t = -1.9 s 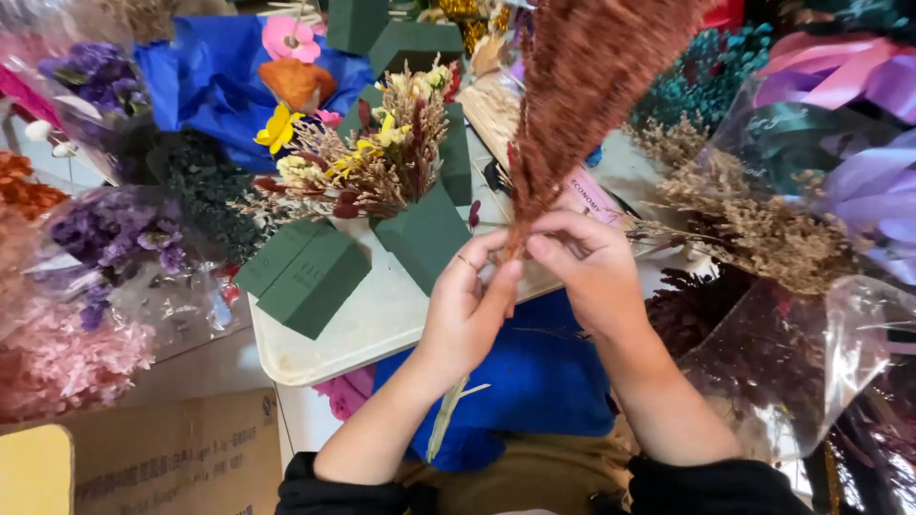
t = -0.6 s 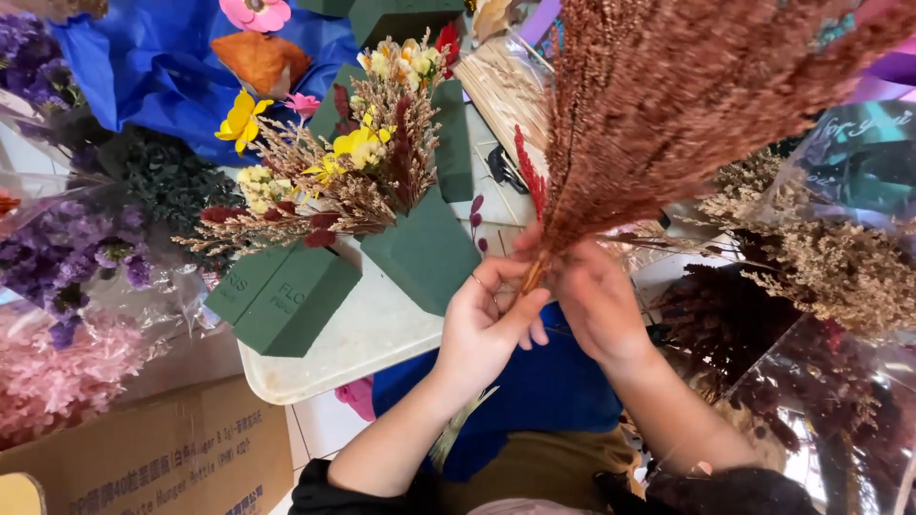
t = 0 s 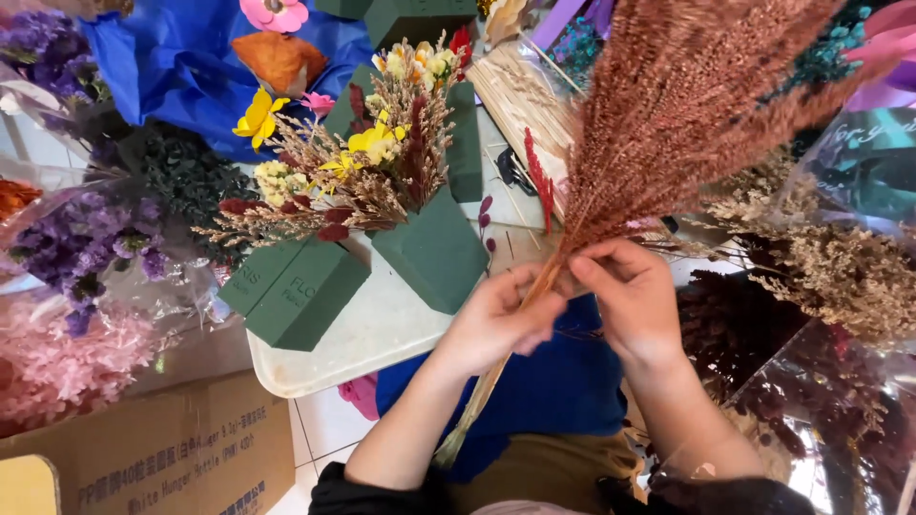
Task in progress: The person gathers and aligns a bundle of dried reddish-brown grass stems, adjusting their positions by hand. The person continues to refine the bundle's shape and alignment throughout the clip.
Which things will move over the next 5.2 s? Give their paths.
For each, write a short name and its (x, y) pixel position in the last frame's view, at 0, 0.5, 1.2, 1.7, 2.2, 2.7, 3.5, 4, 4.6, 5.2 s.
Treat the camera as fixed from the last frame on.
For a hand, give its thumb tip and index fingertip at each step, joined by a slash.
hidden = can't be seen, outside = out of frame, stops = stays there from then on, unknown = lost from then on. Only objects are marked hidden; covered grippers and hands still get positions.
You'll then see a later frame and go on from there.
bundle of reddish-brown dried grass: (630, 164) (600, 160) (541, 146) (586, 159) (594, 210) (576, 216) (588, 214) (587, 217) (592, 216) (577, 215)
left hand: (557, 298)/(564, 285) (557, 278)/(547, 282) (547, 250)/(546, 249) (546, 269)/(567, 245) (535, 341)/(539, 300) (509, 358)/(508, 323) (536, 307)/(534, 282) (543, 315)/(535, 315) (539, 318)/(545, 318) (529, 316)/(527, 317)
right hand: (570, 263)/(576, 262) (560, 286)/(567, 280) (649, 300)/(653, 308) (642, 296)/(640, 306) (636, 334)/(639, 333) (674, 320)/(681, 319) (667, 314)/(662, 314) (564, 306)/(571, 272) (574, 290)/(569, 275) (574, 281)/(558, 270)

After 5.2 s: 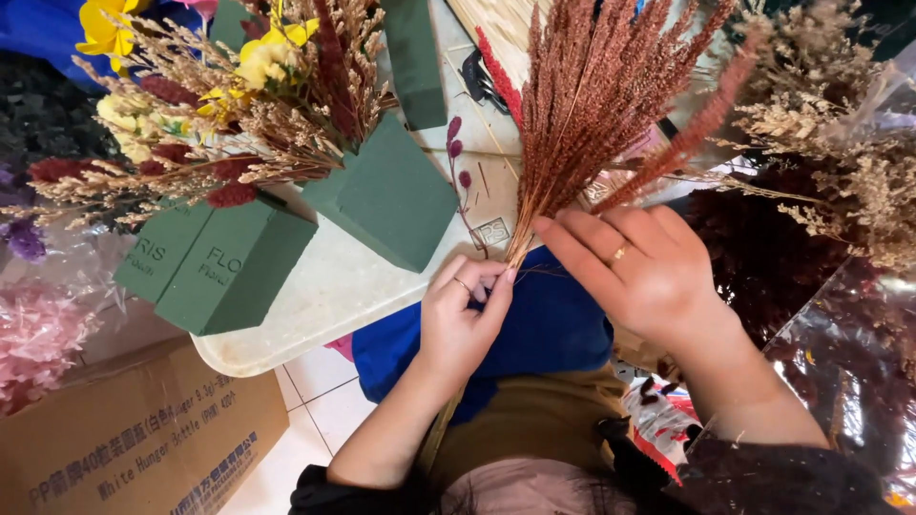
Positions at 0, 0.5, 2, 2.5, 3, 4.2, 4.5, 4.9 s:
bundle of reddish-brown dried grass: (565, 143) (558, 148) (534, 134) (538, 136) (536, 135) (543, 138) stops
left hand: (508, 270)/(506, 271) (505, 276)/(504, 276) (505, 248)/(499, 242) (505, 249)/(489, 267) (497, 255)/(492, 252) (492, 275)/(484, 264) (501, 279)/(497, 257) (508, 258)/(500, 245)
right hand: (564, 235)/(544, 222) (525, 244)/(519, 242) (529, 233)/(516, 228) (532, 225)/(525, 214) (513, 228)/(509, 217) (502, 256)/(519, 255) (568, 200)/(556, 194) (545, 220)/(541, 220)

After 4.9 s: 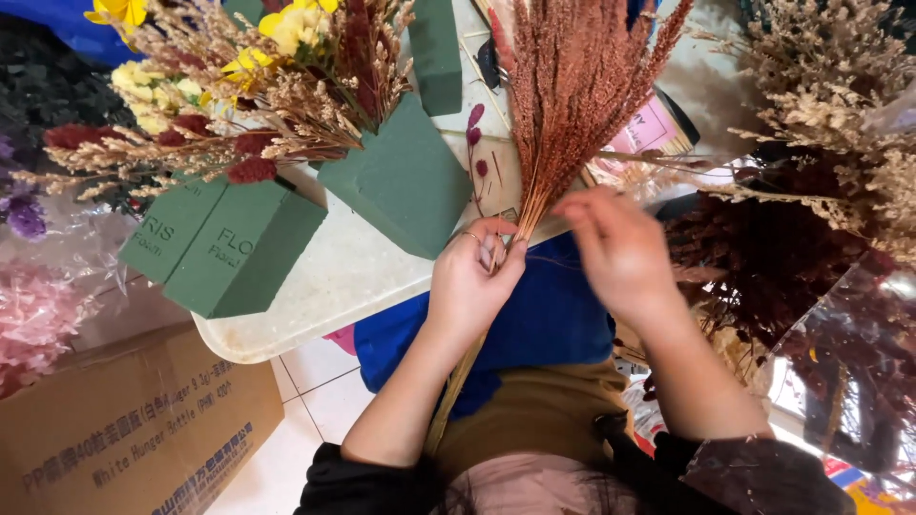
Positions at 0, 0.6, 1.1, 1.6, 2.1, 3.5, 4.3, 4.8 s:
bundle of reddish-brown dried grass: (561, 129) (568, 129) (573, 124) (580, 124) (563, 126) stops
left hand: (519, 248)/(511, 235) (530, 257)/(514, 238) (534, 261)/(528, 250) (535, 262)/(537, 253) (524, 260)/(525, 250) (522, 248)/(524, 241) stops
right hand: (559, 210)/(555, 210) (546, 219)/(555, 221) (550, 225)/(557, 215) (575, 204)/(572, 189) (562, 201)/(562, 194) (545, 226)/(534, 223) (619, 139)/(612, 148) (564, 199)/(555, 197)

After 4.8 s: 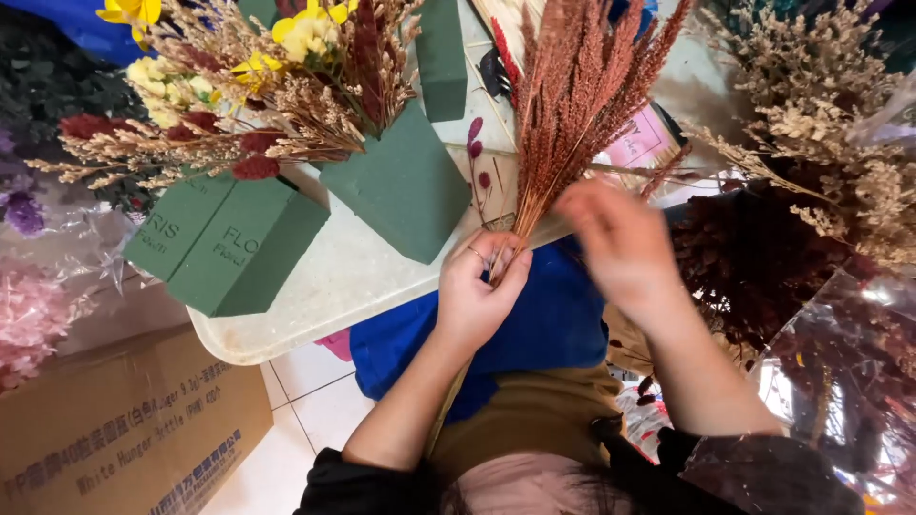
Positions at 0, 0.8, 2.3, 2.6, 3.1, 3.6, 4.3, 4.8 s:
bundle of reddish-brown dried grass: (561, 136) (555, 133) (548, 133) (552, 133) (556, 135) (556, 134) (553, 129) (547, 122)
small bunch of reddish-brown sprigs: hidden hidden (560, 302) (570, 291) (663, 247) (658, 209) (647, 208) (645, 206)
green foam block with flower arrangement: (372, 152) (372, 152) (372, 152) (372, 152) (372, 152) (372, 152) (363, 153) (351, 148)
left hand: (526, 249)/(518, 245) (518, 236)/(509, 235) (509, 235)/(502, 230) (514, 237)/(508, 231) (513, 243)/(512, 237) (511, 259)/(508, 243) (498, 246)/(496, 241) (501, 231)/(500, 233)
right hand: (565, 203)/(556, 202) (537, 215)/(536, 209) (533, 217)/(525, 197) (532, 203)/(533, 199) (529, 270)/(517, 247) (529, 232)/(521, 231) (512, 230)/(523, 236) (516, 213)/(518, 215)

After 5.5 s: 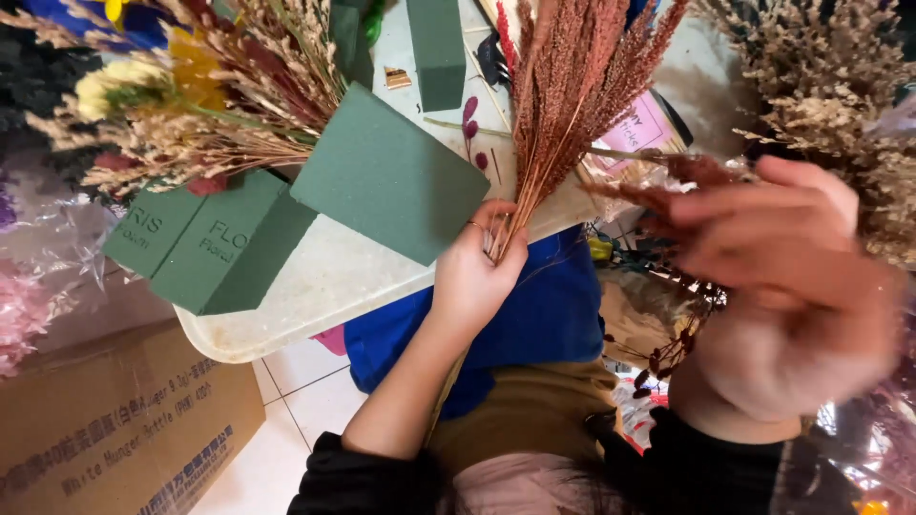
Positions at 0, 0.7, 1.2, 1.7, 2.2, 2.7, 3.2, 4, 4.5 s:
bundle of reddish-brown dried grass: (558, 122) (537, 132) (561, 103) (563, 118) (558, 122) (557, 124) (562, 125) (558, 126) (553, 119)
small bunch of reddish-brown sprigs: (673, 197) (534, 76) outside stops
left hand: (523, 236)/(514, 218) (517, 232)/(504, 218) (523, 234)/(510, 223) (528, 251)/(520, 238) (533, 252)/(531, 227) (524, 244)/(524, 231) stops

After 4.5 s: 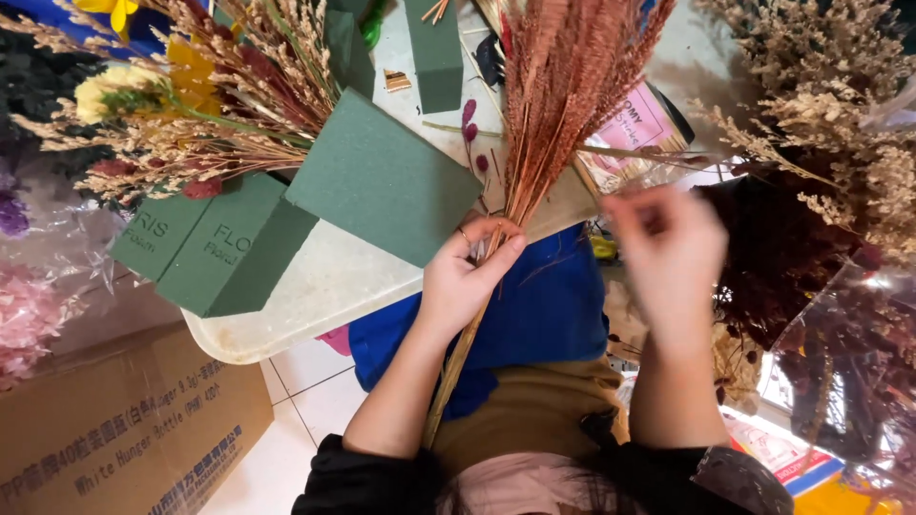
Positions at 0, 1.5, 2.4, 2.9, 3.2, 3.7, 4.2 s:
bundle of reddish-brown dried grass: (547, 122) (550, 123) (556, 125) (555, 125) (556, 126) (552, 117) (565, 112)
left hand: (523, 241)/(519, 233) (527, 248)/(516, 237) (529, 244)/(533, 221) (526, 244)/(532, 223) (528, 246)/(533, 223) (522, 240)/(512, 211) (534, 240)/(523, 215)
right hand: (592, 207)/(619, 209) (552, 187)/(557, 185) (572, 182)/(576, 176) (577, 188)/(587, 192) (595, 153)/(587, 157) (564, 157)/(564, 153) (534, 167)/(556, 154)

